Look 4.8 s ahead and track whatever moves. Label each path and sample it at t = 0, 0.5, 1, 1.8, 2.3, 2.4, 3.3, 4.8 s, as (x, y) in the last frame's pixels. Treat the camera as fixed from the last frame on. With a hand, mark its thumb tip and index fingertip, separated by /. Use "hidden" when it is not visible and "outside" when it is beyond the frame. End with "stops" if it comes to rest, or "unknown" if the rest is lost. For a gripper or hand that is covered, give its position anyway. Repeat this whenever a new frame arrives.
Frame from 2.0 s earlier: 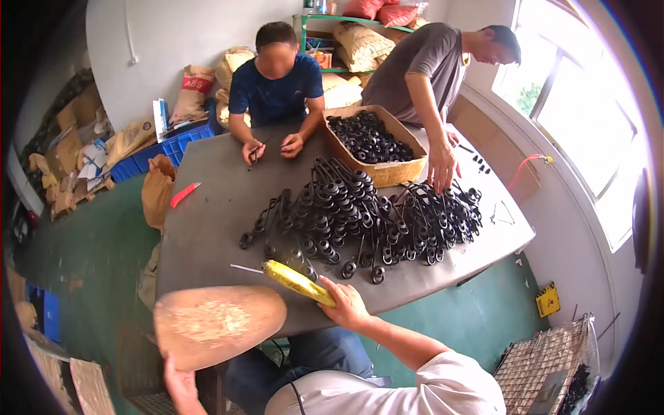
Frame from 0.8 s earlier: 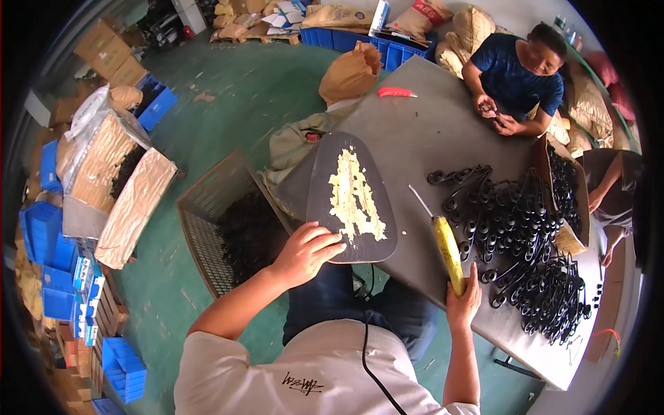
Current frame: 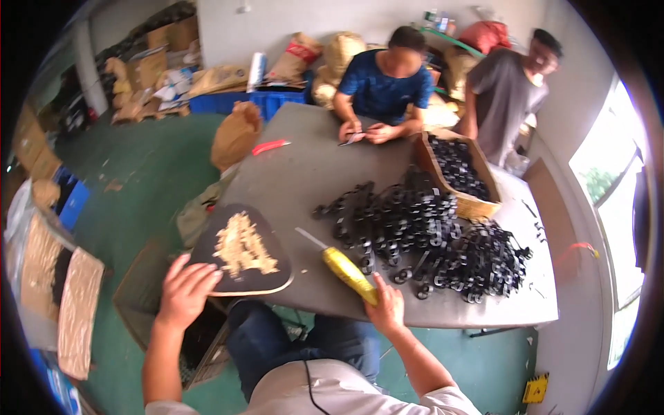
oval wooden board: (242, 252) (225, 215) (276, 271) (290, 272) stops
yellow tape-wrapped stick: (351, 275) (353, 275) (363, 272) (337, 289) (335, 285) (336, 284) (386, 263) (333, 273)
black wire bracket with wheels: hidden hidden hidden (344, 198) (343, 177) (336, 175) (304, 255) (204, 257)
left hand: (207, 285)/(215, 275) (164, 258)/(165, 246) (220, 278)/(222, 279) (348, 196)/(343, 181) (340, 181)/(340, 172) (334, 180)/(342, 171) (311, 238)/(307, 238) (197, 255)/(195, 246)
right hand: (367, 301)/(377, 273) (366, 300)/(377, 276) (372, 300)/(383, 281) (359, 312)/(360, 292) (357, 309)/(359, 289) (358, 309)/(360, 289) (385, 307)/(394, 282) (353, 299)/(348, 276)

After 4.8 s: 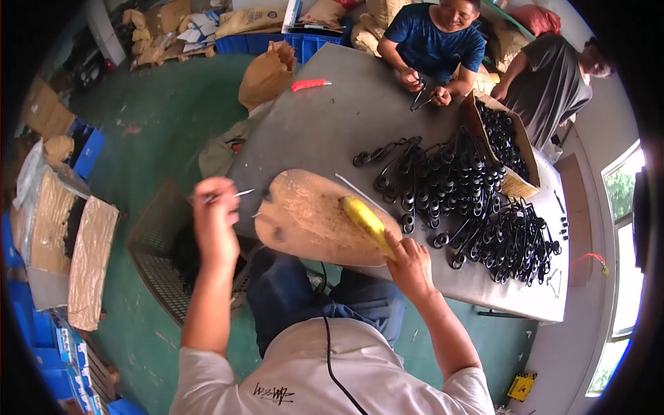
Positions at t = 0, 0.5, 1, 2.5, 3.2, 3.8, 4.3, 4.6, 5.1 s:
yellow tape-wrapped stick: (371, 226) (371, 237) (371, 237) (409, 224) (438, 215) (419, 206) (366, 228) (366, 217) (360, 232)
black wire bracket with wheels: hidden hidden (395, 174) (335, 207) (341, 211) (347, 214) (345, 216) (302, 223) hidden
left hand: (227, 197)/(224, 187) (186, 250)/(172, 236) (254, 249)/(245, 229) (338, 193)/(329, 192) (351, 211)/(341, 206) (349, 217)/(343, 214) (346, 220)/(340, 217) (302, 216)/(291, 216) (163, 248)/(148, 242)
right hand: (388, 257)/(388, 232) (385, 172)/(397, 155) (372, 177)/(380, 166) (401, 279)/(420, 242) (420, 270)/(449, 233) (412, 260)/(434, 224) (375, 266)/(383, 233) (382, 254)/(383, 225) (386, 176)/(388, 157)

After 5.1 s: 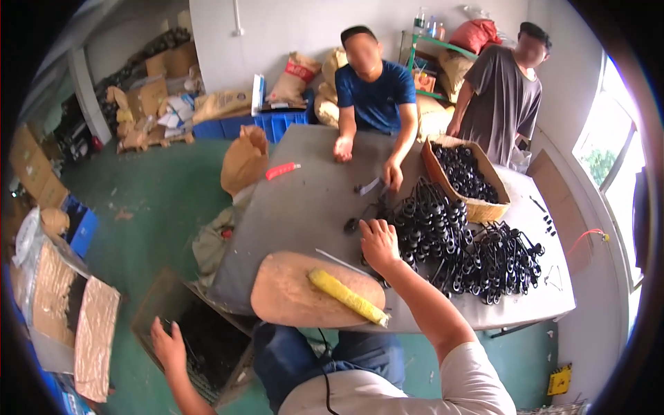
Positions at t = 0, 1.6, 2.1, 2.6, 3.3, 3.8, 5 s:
yellow tape-wrapped stick: (348, 297) (348, 297) (339, 292) (383, 314) (395, 277) (402, 258) (379, 294)
black wire bracket with wheels: hidden (301, 299) (262, 304) (331, 276) (332, 280) stops
left hand: (174, 325)/(159, 319) (261, 282)/(292, 283) (248, 278)/(265, 276) (331, 259)/(342, 259) (336, 271)/(327, 269) (335, 275)/(325, 273) (336, 271)/(335, 267)
right hand: (366, 241)/(364, 224) (334, 318)/(328, 305) (355, 318)/(357, 291) (395, 328)/(386, 321) (388, 324)/(404, 291) (399, 310)/(413, 275) (383, 320)/(390, 291)

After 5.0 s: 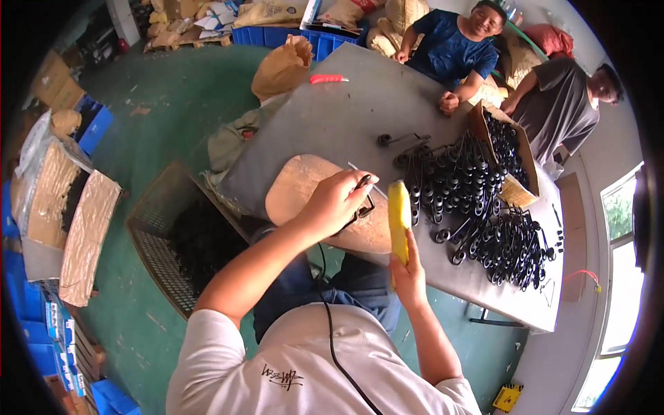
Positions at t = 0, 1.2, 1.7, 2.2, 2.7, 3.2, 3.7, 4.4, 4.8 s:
yellow tape-wrapped stick: (399, 226) (373, 222) (395, 208) (376, 222) (374, 232) (369, 223) (392, 262) (379, 216) (427, 208)
black wire bracket with wheels: (361, 199) (236, 202) hidden hidden hidden hidden hidden hidden hidden
black wire bracket with wheels: (404, 139) (404, 139) (404, 139) (404, 139) (407, 142) (362, 123) (360, 170) (368, 189) (358, 197)
left hand: (368, 187)/(367, 182) (226, 184)/(223, 188) (178, 215)/(162, 204) (365, 153)/(366, 137) (402, 145)/(399, 129) (376, 105)/(382, 124) (372, 152)/(379, 179) (373, 184)/(363, 180) (368, 185)/(363, 184)
right hand: (394, 257)/(409, 228) (404, 237)/(419, 203) (511, 206)/(592, 222) (385, 252)/(387, 228) (379, 253)/(389, 230) (385, 249)/(395, 228) (403, 282)/(393, 279) (384, 251)/(403, 220) (415, 258)/(436, 228)

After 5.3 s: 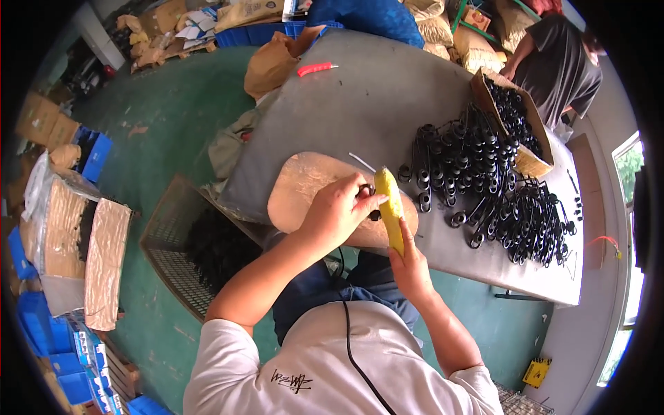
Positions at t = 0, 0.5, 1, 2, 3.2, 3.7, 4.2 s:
yellow tape-wrapped stick: (391, 213) (372, 219) (372, 219) (366, 211) (392, 223) (428, 195) (377, 202)
black wire bracket with wheels: (368, 201) (187, 209) hidden hidden hidden hidden hidden
black wire bracket with wheels: hidden hidden hidden (337, 209) (359, 198) (373, 198) (279, 209)
left hand: (380, 199)/(360, 197) (198, 202)/(188, 210) (236, 218)/(224, 204) (327, 166)/(345, 170) (362, 184)/(362, 170) (379, 202)/(373, 193) (257, 199)/(258, 204)
right hand: (390, 254)/(401, 219) (417, 206)/(422, 193) (427, 180)/(442, 167) (369, 244)/(379, 212) (394, 252)/(405, 220) (403, 253)/(426, 217) (394, 237)/(400, 201)

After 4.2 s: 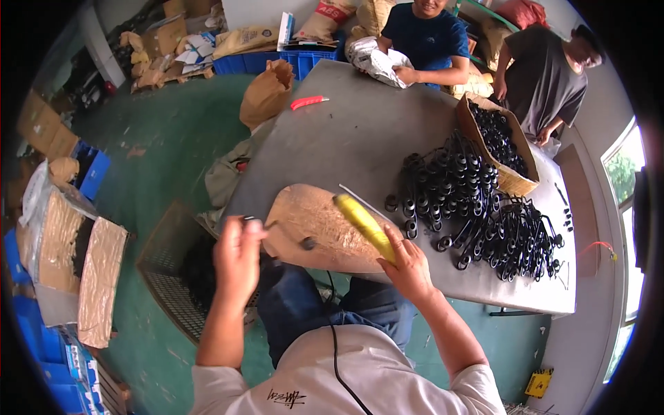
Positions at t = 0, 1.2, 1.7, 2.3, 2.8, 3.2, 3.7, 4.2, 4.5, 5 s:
yellow tape-wrapped stick: (367, 228) (363, 237) (361, 235) (416, 224) (392, 237) (406, 232) (497, 207) (380, 233) (364, 244) (366, 247)
black wire bracket with wheels: hidden (474, 135) (310, 226) (337, 213) (337, 229) (363, 232) (361, 229) (355, 232) (240, 238) hidden
left hand: (255, 225)/(255, 230) (281, 244)/(272, 221) (308, 198)/(321, 198) (345, 197)/(338, 196) (345, 206)/(338, 203) (378, 236)/(355, 232) (377, 231)/(355, 231) (361, 229)/(349, 231) (235, 227)/(229, 238) (206, 255)/(194, 248)
right hand: (384, 261)/(389, 227) (473, 152)/(488, 138) (376, 260)/(386, 232) (405, 276)/(424, 239) (396, 265)/(406, 235) (394, 280)/(412, 250) (444, 270)/(480, 235) (384, 272)/(390, 238) (387, 256)/(391, 234) (477, 161)/(481, 156)

